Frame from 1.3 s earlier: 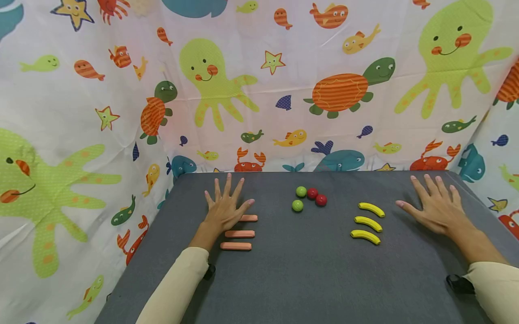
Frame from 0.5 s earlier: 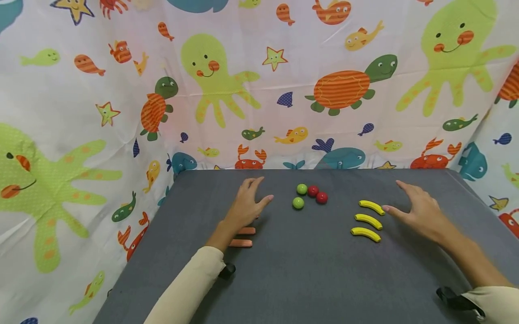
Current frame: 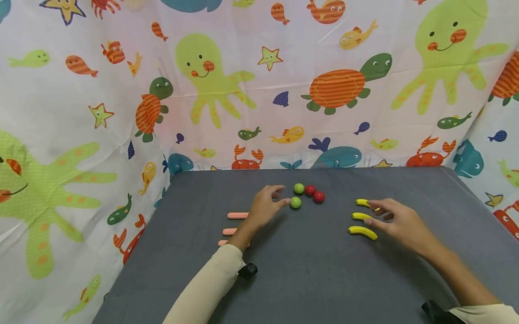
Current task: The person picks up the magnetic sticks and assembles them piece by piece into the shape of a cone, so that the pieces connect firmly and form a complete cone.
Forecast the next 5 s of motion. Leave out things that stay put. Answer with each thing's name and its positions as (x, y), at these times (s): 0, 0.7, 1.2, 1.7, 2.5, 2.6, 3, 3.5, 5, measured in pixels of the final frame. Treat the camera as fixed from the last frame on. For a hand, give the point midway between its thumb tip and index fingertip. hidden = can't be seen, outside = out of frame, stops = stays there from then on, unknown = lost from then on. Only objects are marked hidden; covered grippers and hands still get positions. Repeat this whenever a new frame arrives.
green magnetic ball: (296, 202) (296, 203) (296, 205) (299, 207) (308, 221) (310, 222) (312, 227) (313, 228) (316, 234)
curved yellow magnetic stick: (363, 231) (364, 232) (363, 234) (361, 231) (342, 226) (340, 226) (336, 227) (336, 230) (333, 249)
left hand: (289, 193) (300, 201) (299, 202) (303, 204) (313, 218) (314, 220) (316, 224) (316, 225) (314, 230)
right hand: (366, 213) (360, 232) (359, 235) (358, 233) (339, 227) (338, 227) (334, 227) (332, 231) (322, 231)

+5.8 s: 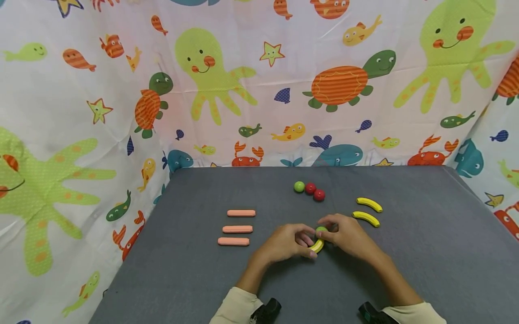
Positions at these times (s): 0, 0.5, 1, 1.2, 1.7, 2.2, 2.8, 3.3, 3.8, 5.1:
curved yellow magnetic stick: (318, 246) (307, 243) hidden hidden hidden hidden hidden hidden hidden hidden
curved yellow magnetic stick: (367, 217) (367, 217) (367, 217) (367, 217) (367, 217) (364, 214) (365, 220) (361, 220) (346, 222) (330, 227)
left hand: (318, 242) (307, 237) (316, 234) (318, 235) (318, 238) stops
right hand: (317, 228) (320, 230) (319, 234) (320, 230) (341, 211) (356, 213) (361, 218) (358, 218) (344, 218) (329, 223)

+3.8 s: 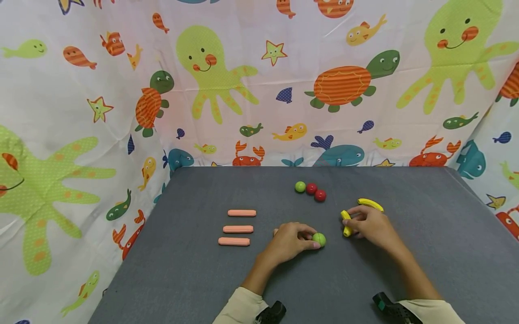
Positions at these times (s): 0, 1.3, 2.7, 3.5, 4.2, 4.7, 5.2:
green magnetic ball: (319, 239) (321, 242) (332, 245) (337, 244) stops
curved yellow magnetic stick: hidden hidden (324, 262) (337, 262) stops
curved yellow magnetic stick: (348, 223) (332, 228) (327, 227) stops
left hand: (320, 239) (322, 241) (317, 260) (332, 265) (310, 212) (298, 186) (296, 182)
right hand: (345, 218) (330, 224) (328, 226) stops

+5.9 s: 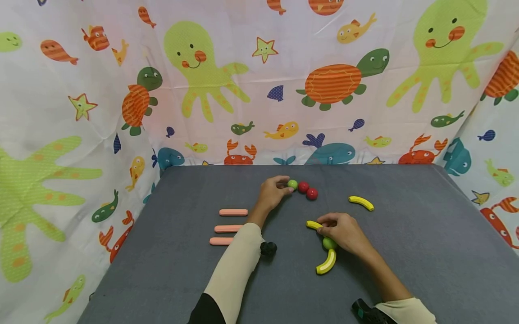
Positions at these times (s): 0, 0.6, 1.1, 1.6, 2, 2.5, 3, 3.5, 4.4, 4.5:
green magnetic ball: (292, 184) (292, 185) (293, 185) (289, 185) (289, 189) (293, 204) (293, 214) (296, 217) (301, 222) (301, 222)
left hand: (293, 183) (294, 183) (295, 182) (291, 183) (291, 187) (296, 200) (298, 211) (299, 213) (304, 219) (304, 220)

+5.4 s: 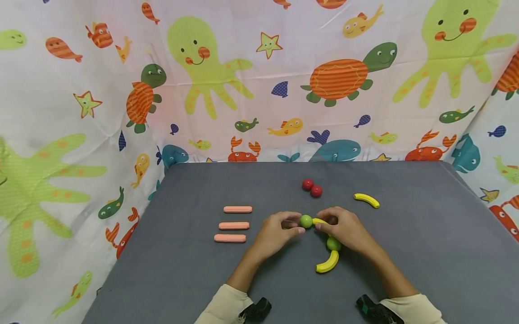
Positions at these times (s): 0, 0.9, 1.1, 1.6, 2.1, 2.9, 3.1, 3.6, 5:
green magnetic ball: (333, 244) (334, 246) (332, 250) (319, 254) (308, 255) (290, 241) (288, 237) (286, 235) hidden
green magnetic ball: (306, 221) (309, 221) (314, 220) (327, 223) (331, 233) (325, 241) stops
curved yellow magnetic stick: (330, 264) (327, 265) (320, 265) (300, 254) (291, 248) (284, 227) (283, 222) stops
curved yellow magnetic stick: (322, 223) (330, 234) (332, 236) (333, 241) (327, 252) (308, 251) (305, 248) (303, 247) hidden
left hand: (306, 223) (319, 264) (312, 260) (297, 244) (291, 233) (289, 217) (289, 213) (290, 208) (324, 239)
right hand: (317, 220) (305, 218) (311, 216) (322, 220) (328, 231) (324, 240) (322, 240) (321, 236) (352, 187)

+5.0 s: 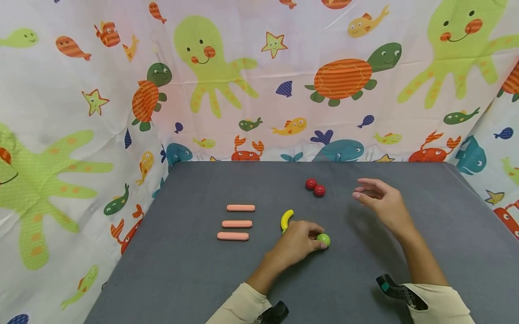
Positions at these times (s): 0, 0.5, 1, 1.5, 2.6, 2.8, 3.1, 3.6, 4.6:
curved yellow magnetic stick: (369, 198) (369, 198) (368, 198) (366, 207) (356, 209) (352, 209) (346, 211) (336, 217) (332, 223)
left hand: (327, 238) (327, 238) (326, 236) (327, 234) (327, 233) (327, 232) (327, 232) (327, 232) (322, 227)
right hand: (356, 187) (364, 189) (366, 194) (363, 202) (355, 206) (350, 206) (344, 207) (333, 212) (331, 217)

